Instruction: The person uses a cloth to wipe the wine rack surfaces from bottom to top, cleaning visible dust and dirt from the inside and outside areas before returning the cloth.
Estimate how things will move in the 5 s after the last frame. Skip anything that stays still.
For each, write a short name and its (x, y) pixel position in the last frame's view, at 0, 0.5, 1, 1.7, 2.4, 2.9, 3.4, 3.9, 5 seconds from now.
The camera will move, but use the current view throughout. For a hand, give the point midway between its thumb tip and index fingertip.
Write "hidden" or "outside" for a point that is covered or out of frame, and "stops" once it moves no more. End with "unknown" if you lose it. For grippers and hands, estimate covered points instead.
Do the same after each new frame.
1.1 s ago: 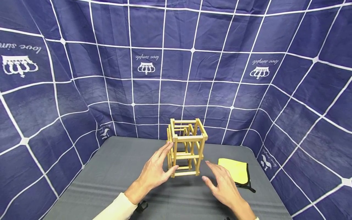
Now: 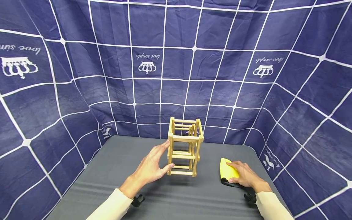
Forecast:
yellow and black cloth: (230, 172) (230, 173) (222, 172) (188, 178) (178, 177) (190, 172) (181, 175) (181, 173) (197, 175)
left hand: (170, 156) (168, 149) (171, 144) (177, 143) (177, 142) (178, 141) (179, 143) (180, 140) (178, 138)
right hand: (227, 175) (226, 173) (220, 172) (187, 180) (176, 176) (191, 178) (179, 177) (179, 165) (197, 169)

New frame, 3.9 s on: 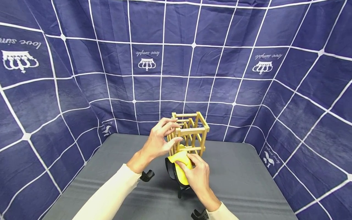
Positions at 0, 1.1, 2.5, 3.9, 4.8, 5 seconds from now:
yellow and black cloth: (180, 168) (197, 170) (197, 166) (190, 150) (182, 155) (180, 156)
right hand: (179, 161) (197, 164) (199, 161) (182, 153) (181, 144) (177, 146)

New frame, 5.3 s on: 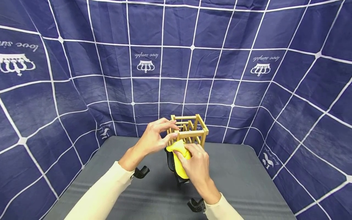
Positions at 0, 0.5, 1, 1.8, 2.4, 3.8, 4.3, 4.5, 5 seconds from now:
yellow and black cloth: (179, 159) (187, 158) (206, 155) (199, 155) (209, 149) (200, 132) (213, 133) (210, 132) (205, 123)
left hand: (176, 134) (176, 134) (175, 134) (176, 134) (174, 130) (173, 128) (175, 129) (181, 134) (178, 135)
right hand: (176, 150) (188, 150) (212, 147) (203, 146) (213, 142) (198, 133) (216, 128) (212, 127) (205, 119)

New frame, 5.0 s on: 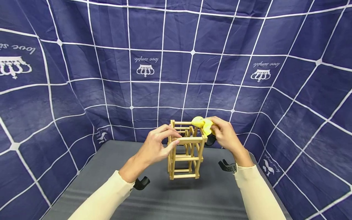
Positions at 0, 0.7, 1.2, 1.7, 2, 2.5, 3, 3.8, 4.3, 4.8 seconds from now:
wooden wine rack: (185, 149) (185, 150) (180, 151) (182, 151) (180, 151) (180, 151) (178, 150) (174, 147) (175, 147) (177, 146)
yellow and black cloth: (205, 128) (215, 145) (224, 155) (218, 167) (215, 172) (215, 174) (213, 175) (200, 180) (189, 181) (170, 183)
left hand: (178, 141) (176, 140) (164, 138) (181, 142) (191, 144) (181, 145) (160, 139) (145, 128) (163, 131) (172, 129)
right hand: (205, 124) (216, 139) (227, 148) (218, 159) (213, 164) (213, 168) (211, 171) (198, 176) (184, 179) (165, 183)

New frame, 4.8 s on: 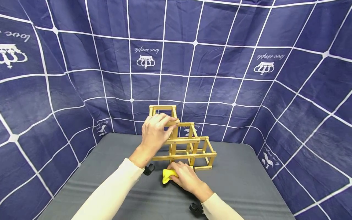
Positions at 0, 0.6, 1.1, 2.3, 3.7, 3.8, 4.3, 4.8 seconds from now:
yellow and black cloth: (171, 177) (173, 179) (175, 177) (210, 173) (174, 171) (173, 172) (175, 169) (193, 166)
right hand: (166, 176) (168, 184) (173, 179) (211, 176) (172, 171) (171, 173) (174, 169) (193, 169)

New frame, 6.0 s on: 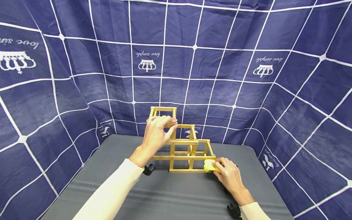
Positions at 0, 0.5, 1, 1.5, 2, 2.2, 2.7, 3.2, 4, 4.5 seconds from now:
yellow and black cloth: (212, 166) (213, 167) (210, 168) (199, 164) (163, 161) (154, 160) (167, 160) (193, 161) (217, 160) (201, 156)
right hand: (213, 170) (214, 170) (211, 170) (199, 167) (160, 164) (150, 163) (164, 164) (192, 165) (218, 156) (199, 149)

